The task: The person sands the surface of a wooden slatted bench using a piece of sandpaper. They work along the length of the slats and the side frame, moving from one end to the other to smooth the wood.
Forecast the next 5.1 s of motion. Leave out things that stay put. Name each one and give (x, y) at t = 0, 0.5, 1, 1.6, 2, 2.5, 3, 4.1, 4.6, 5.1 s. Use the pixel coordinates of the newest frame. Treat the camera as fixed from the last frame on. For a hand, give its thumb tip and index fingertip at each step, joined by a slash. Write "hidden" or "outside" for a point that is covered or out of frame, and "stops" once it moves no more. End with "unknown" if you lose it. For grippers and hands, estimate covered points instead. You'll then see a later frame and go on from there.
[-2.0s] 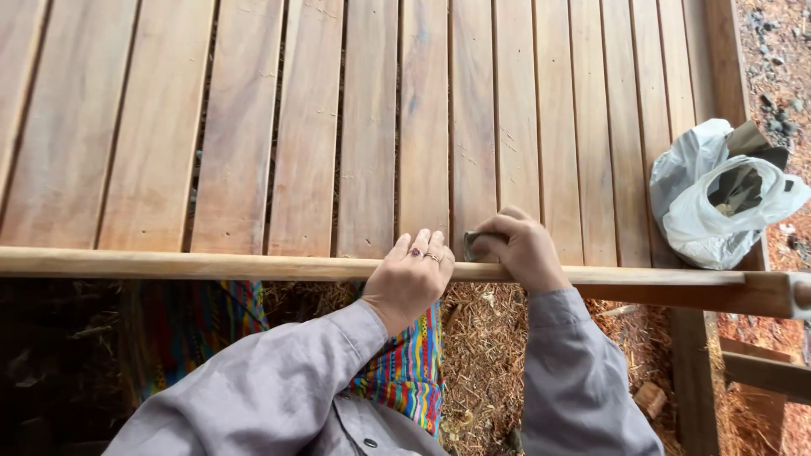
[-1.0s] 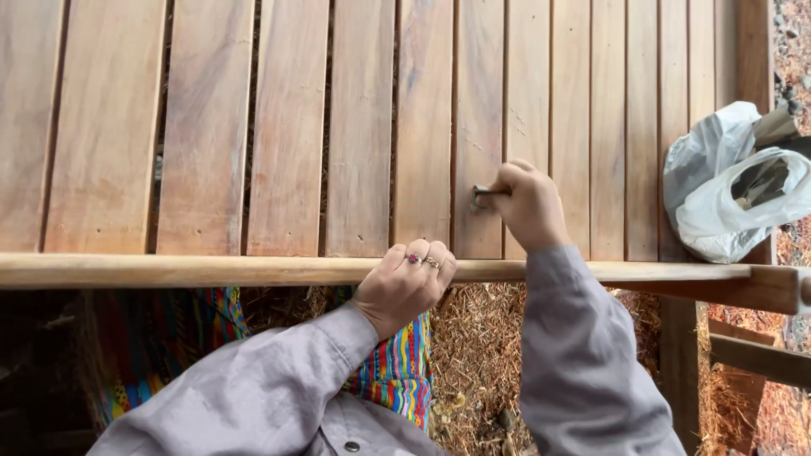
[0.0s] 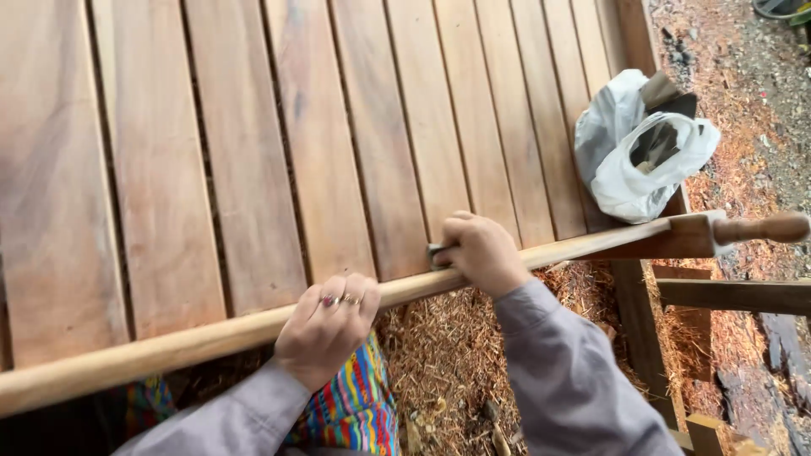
folded piece of sandpaper: (437, 255) (432, 209) (447, 255) (412, 263) (390, 270) (443, 254) (448, 259) (493, 250) (500, 234) (489, 247)
right hand: (434, 261)/(454, 252) (429, 209)/(454, 209) (443, 261)/(456, 248) (412, 266)/(423, 259) (390, 267)/(408, 262) (438, 266)/(458, 249) (445, 271)/(463, 256) (487, 261)/(500, 246) (489, 240)/(517, 228) (485, 255)/(508, 246)

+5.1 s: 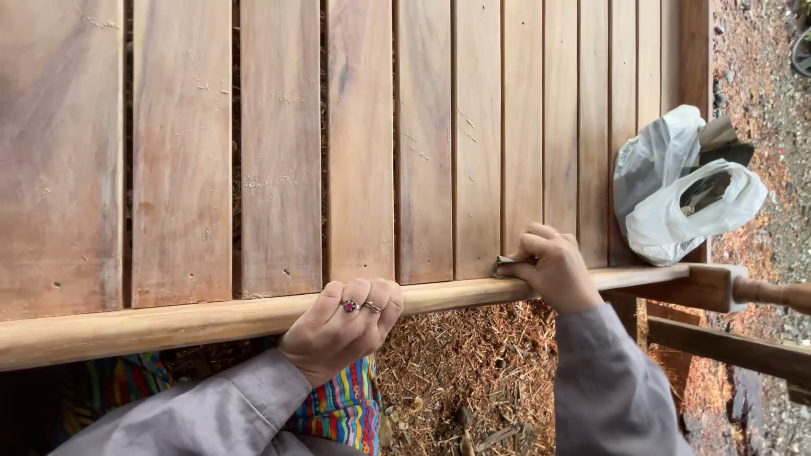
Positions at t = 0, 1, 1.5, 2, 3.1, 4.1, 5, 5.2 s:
folded piece of sandpaper: (506, 265) (481, 206) (434, 212) (408, 262) (322, 274) (290, 274) (219, 281) (89, 287)
left hand: (394, 300)/(385, 286) (392, 293)/(382, 296) (371, 290)/(375, 295) (48, 358)/outside outside (18, 339)/outside outside outside
right hand: (499, 272)/(525, 268) (490, 200)/(502, 204) (439, 214)/(456, 208) (399, 273)/(412, 258) (315, 278)/(338, 275) (280, 287)/(307, 267) (211, 292)/(250, 276) (81, 293)/(126, 277)

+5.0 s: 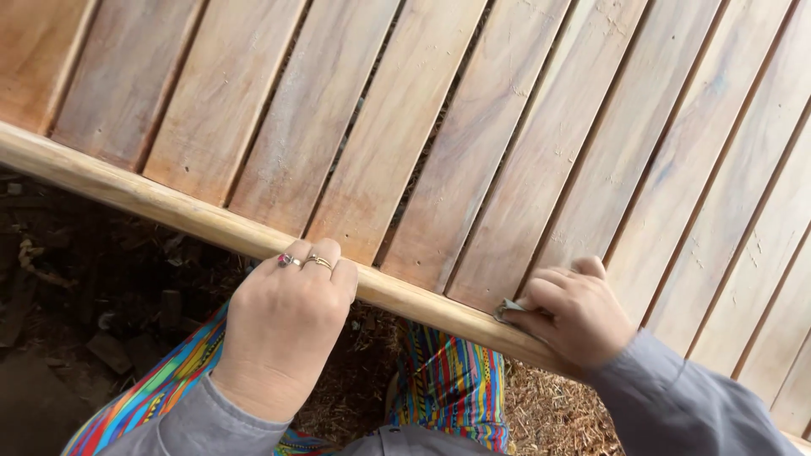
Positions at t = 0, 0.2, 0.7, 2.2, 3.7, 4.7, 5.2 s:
folded piece of sandpaper: (509, 308) (430, 275) (365, 251) (200, 194) outside outside (93, 158)
left hand: (325, 269)/(329, 292) (305, 291)/(288, 281) (265, 270)/(270, 265) (318, 318)/(315, 280) (284, 275)/(301, 221) unknown
right hand: (502, 314)/(534, 315) (424, 277)/(454, 278) (357, 250)/(389, 253) (200, 197)/(233, 200) outside outside (80, 157)/(129, 159)

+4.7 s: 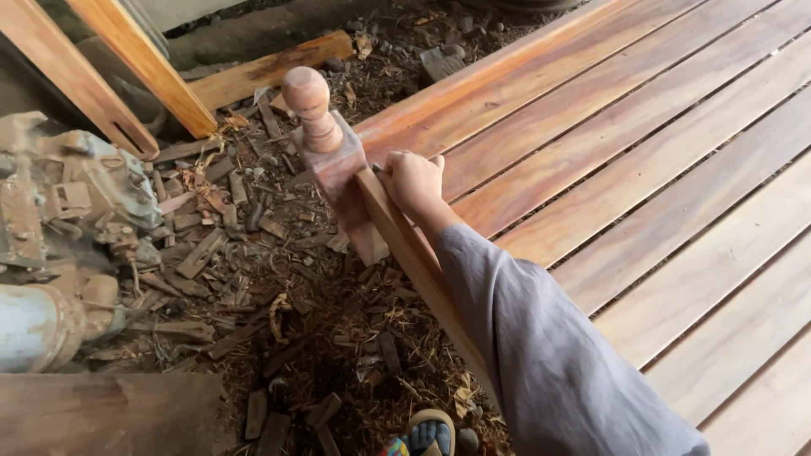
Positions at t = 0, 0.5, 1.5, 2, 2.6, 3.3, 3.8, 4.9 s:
folded piece of sandpaper: (378, 168) (512, 349) outside outside outside outside outside outside
right hand: (381, 179)/(389, 180) (503, 343)/(535, 364) outside outside outside outside outside outside

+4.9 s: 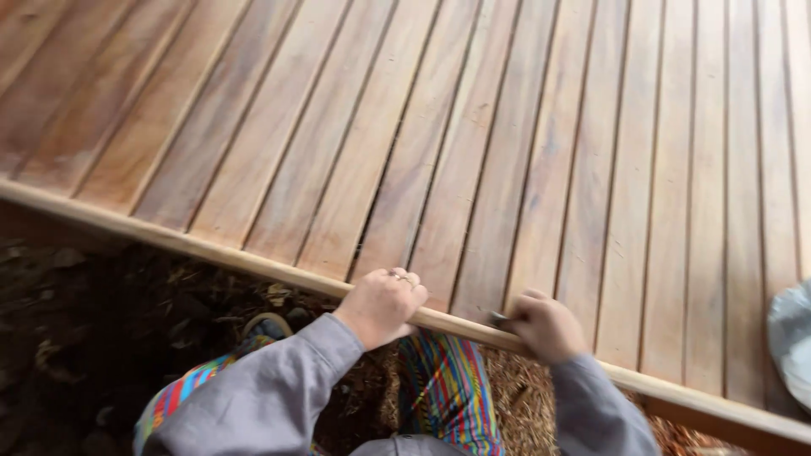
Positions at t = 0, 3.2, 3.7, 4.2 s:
folded piece of sandpaper: (499, 319) (476, 176) (173, 6) outside
right hand: (499, 325)/(508, 319) (528, 177)/(506, 190) outside outside

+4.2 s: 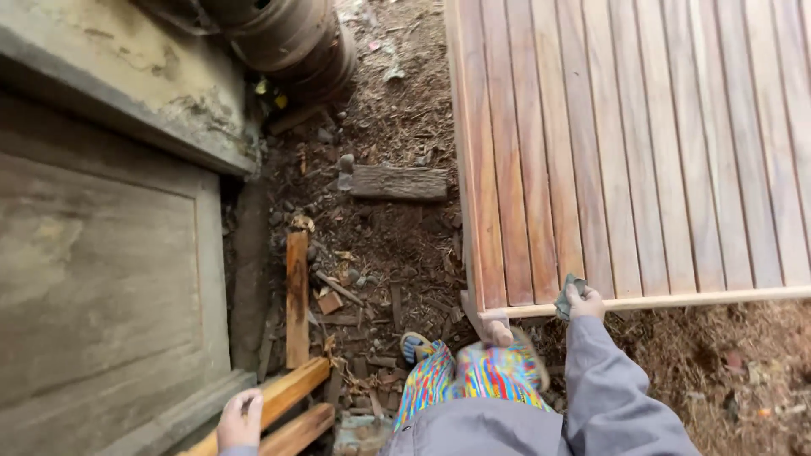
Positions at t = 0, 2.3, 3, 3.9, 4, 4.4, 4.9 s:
folded piece of sandpaper: (569, 294) (484, 198) (476, 186) (488, 265) (478, 237) (491, 277) (478, 243)
left hand: (258, 395)/(258, 390) (477, 191)/(478, 194) (480, 179)/(482, 179) (483, 265)/(488, 265) (483, 234)/(486, 231) (490, 273)/(493, 273) (479, 239)/(482, 237)
right hand: (569, 282)/(572, 284) (487, 190)/(488, 201) (499, 244)/(498, 246) (490, 260)/(491, 258) (490, 259)/(491, 258) (491, 271)/(497, 269) (483, 301)/(477, 320)

